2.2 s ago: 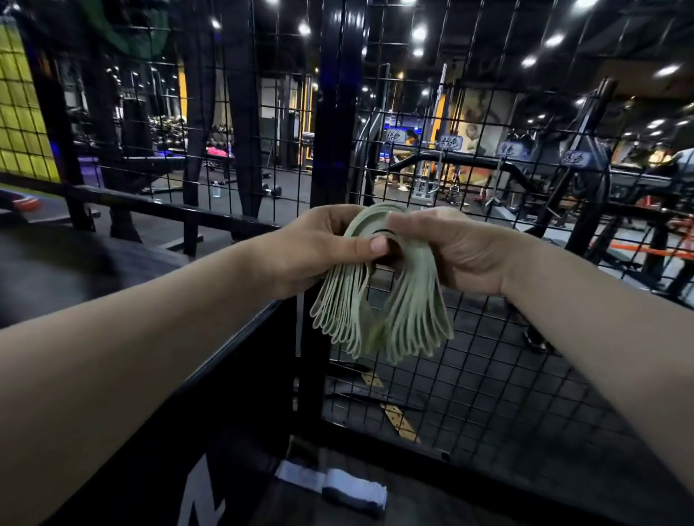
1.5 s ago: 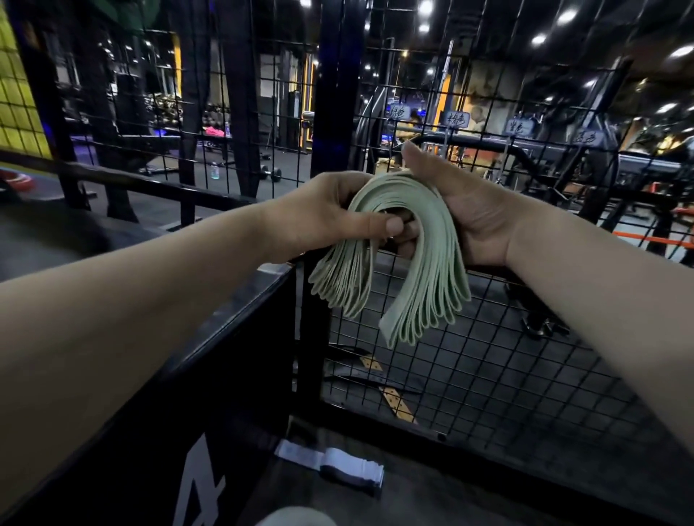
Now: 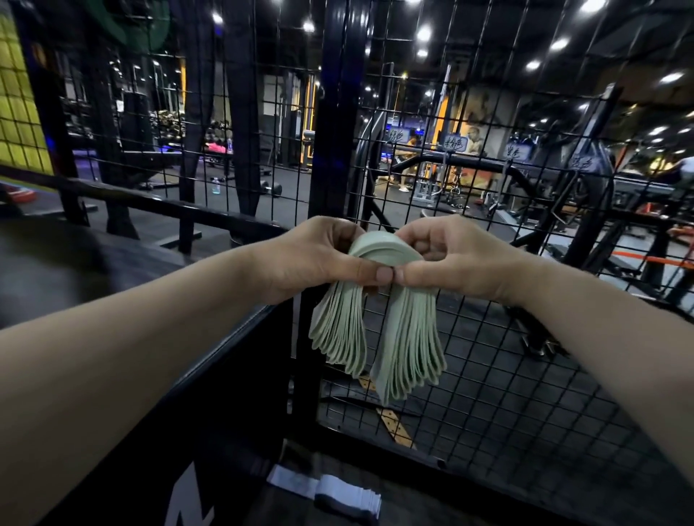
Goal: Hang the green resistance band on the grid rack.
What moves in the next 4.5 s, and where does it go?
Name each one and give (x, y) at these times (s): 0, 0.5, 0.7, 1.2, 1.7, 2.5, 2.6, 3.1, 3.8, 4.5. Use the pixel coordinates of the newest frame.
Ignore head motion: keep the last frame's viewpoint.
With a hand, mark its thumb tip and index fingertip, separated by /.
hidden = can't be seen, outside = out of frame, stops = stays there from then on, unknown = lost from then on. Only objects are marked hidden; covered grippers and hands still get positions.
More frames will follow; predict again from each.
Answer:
bundle of green resistance bands: (380, 309) (375, 285) (368, 275) (367, 279) (367, 259) (374, 247) (375, 248) (369, 232) (360, 207) (365, 192)
left hand: (385, 280)/(381, 263) (377, 271)/(378, 253) (376, 254)/(376, 244) (370, 254)/(376, 236) (369, 233)/(377, 226) (373, 225)/(365, 190) (372, 218)/(364, 191) (361, 195)/(362, 186) (366, 165)/(358, 167) (368, 154)/(366, 157)
right hand: (387, 280)/(383, 255) (378, 254)/(375, 240) (373, 246)/(376, 237) (381, 258)/(375, 249) (376, 240)/(376, 230) (366, 214)/(371, 214) (367, 215)/(371, 215) (365, 211)/(376, 175) (383, 186)/(386, 166) (396, 164)/(392, 161)

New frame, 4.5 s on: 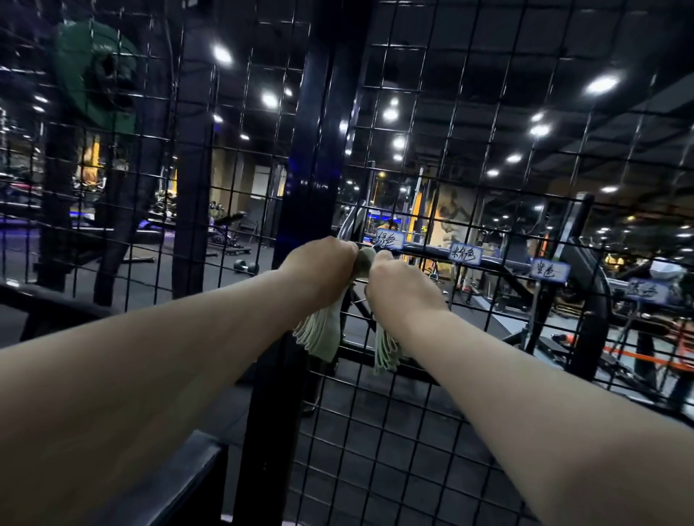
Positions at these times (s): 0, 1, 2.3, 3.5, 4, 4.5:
bundle of green resistance bands: (343, 314) (363, 316) (358, 337) (365, 317) (359, 331) (359, 334)
left hand: (348, 262)/(345, 265) (350, 308)/(364, 324) (368, 288)/(352, 252) (356, 342)/(329, 292) (344, 371)/(334, 361) (348, 370)/(329, 364)
right hand: (389, 278)/(382, 274) (378, 288)/(377, 288) (382, 294)/(381, 292) (365, 356)/(388, 317) (366, 359)/(385, 365) (367, 365)/(385, 369)

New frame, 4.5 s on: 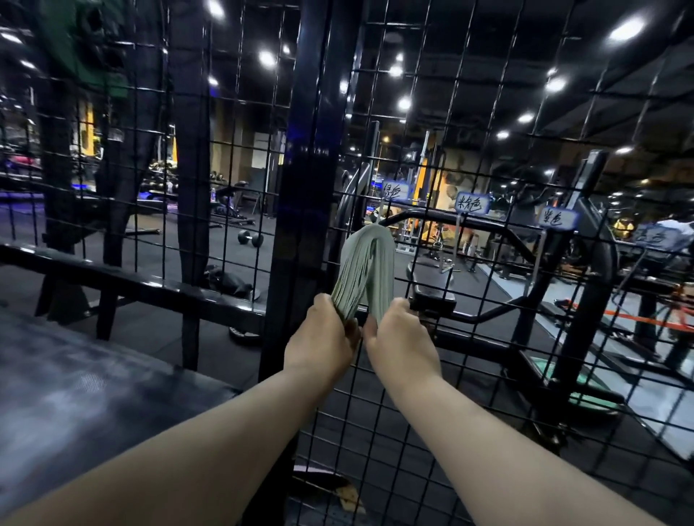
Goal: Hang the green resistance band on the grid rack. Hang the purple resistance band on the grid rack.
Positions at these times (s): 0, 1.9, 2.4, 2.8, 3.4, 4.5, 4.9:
left hand: (355, 318)/(336, 312) outside outside outside outside outside outside
right hand: (373, 313)/(391, 317) outside outside outside outside outside outside

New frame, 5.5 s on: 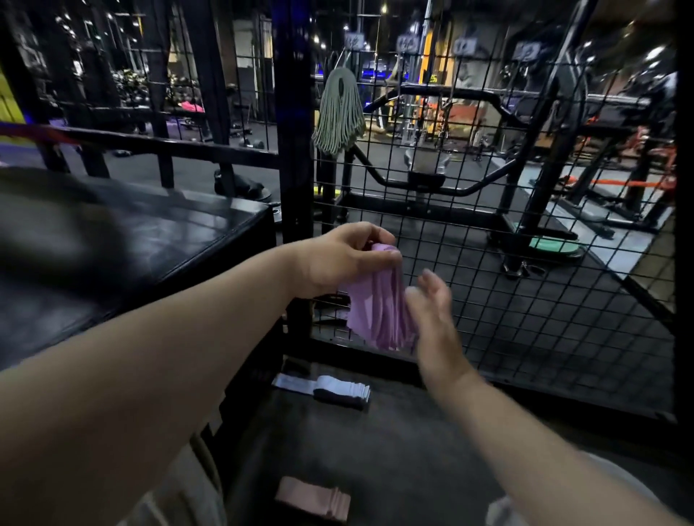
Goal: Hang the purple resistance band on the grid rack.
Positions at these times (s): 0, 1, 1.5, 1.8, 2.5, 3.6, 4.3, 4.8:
bundle of purple resistance bands: (378, 300) (379, 278) (391, 244) (402, 224) (435, 187) (434, 169) (411, 174) (414, 153)
left hand: (402, 257)/(396, 251) (389, 244)/(413, 196) (386, 194)/(391, 167) (408, 156)/(408, 128) (443, 104)/(453, 104) (454, 91)/(443, 98) (421, 112)/(410, 129) (419, 109)/(425, 107)
right hand: (406, 287)/(417, 270) (396, 202)/(385, 226) (405, 162)/(391, 188) (409, 121)/(376, 150) (461, 93)/(448, 121) (455, 83)/(448, 60) (433, 123)/(425, 115) (439, 111)/(425, 77)

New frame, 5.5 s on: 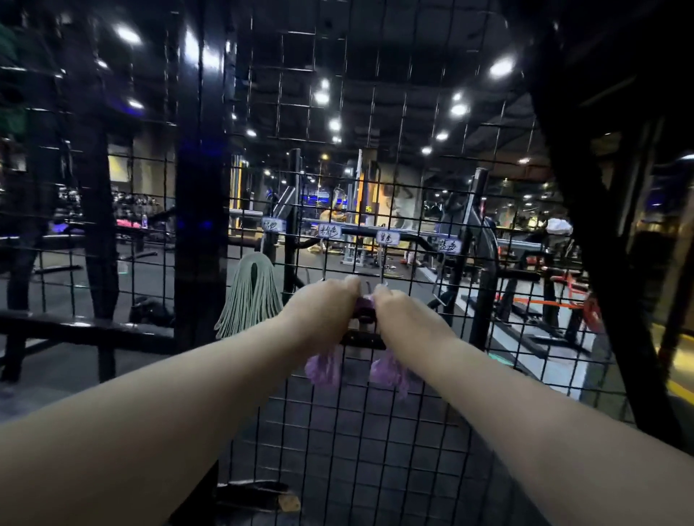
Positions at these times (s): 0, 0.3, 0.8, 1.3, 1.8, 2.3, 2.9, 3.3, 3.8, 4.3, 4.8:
bundle of purple resistance bands: (361, 347) (365, 308) (365, 309) (370, 328) (374, 326) (375, 320) (375, 326) (375, 325) (379, 324) stops
left hand: (350, 297)/(352, 293) (350, 269)/(352, 270) (361, 275)/(356, 281) (369, 283)/(367, 279) (365, 302)/(365, 300) (368, 347)/(368, 337) (373, 374)/(373, 350) (369, 349)/(365, 344) (363, 338)/(368, 355) (372, 341)/(374, 353) (367, 345)/(368, 350)
right hand: (392, 310)/(379, 298) (402, 275)/(387, 271) (406, 283)/(393, 287) (396, 301)/(386, 298) (390, 310)/(384, 308) (377, 345)/(384, 346) (375, 359)/(384, 354) (382, 360)/(386, 358) (389, 360)/(391, 360) stops

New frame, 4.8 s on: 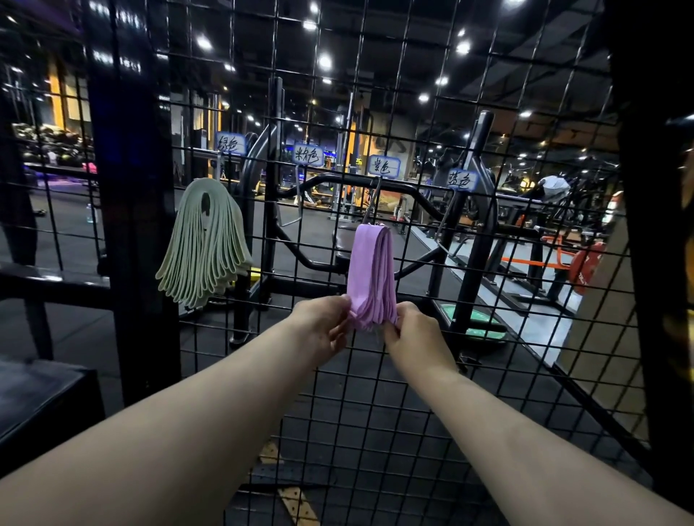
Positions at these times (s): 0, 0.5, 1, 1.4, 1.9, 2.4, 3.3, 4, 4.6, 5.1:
bundle of purple resistance bands: (372, 275) (368, 277) (366, 277) (367, 272) (368, 270) (363, 270) (364, 272) (361, 271) stops
left hand: (354, 302)/(355, 307) (342, 314)/(346, 314) (340, 311)/(332, 299) (371, 297)/(347, 270) (377, 264)/(354, 233) (353, 254)/(363, 257) (359, 246)/(374, 247) (351, 304)/(367, 303) (349, 293)/(360, 305) (350, 287)/(355, 299)
right hand: (379, 316)/(385, 317) (387, 319)/(388, 316) (381, 316)/(396, 298) (376, 303)/(386, 304) (380, 274)/(376, 268) (369, 273)/(372, 275) (364, 246)/(371, 250) (359, 304)/(367, 312) (353, 301)/(372, 309) (355, 284)/(375, 298)

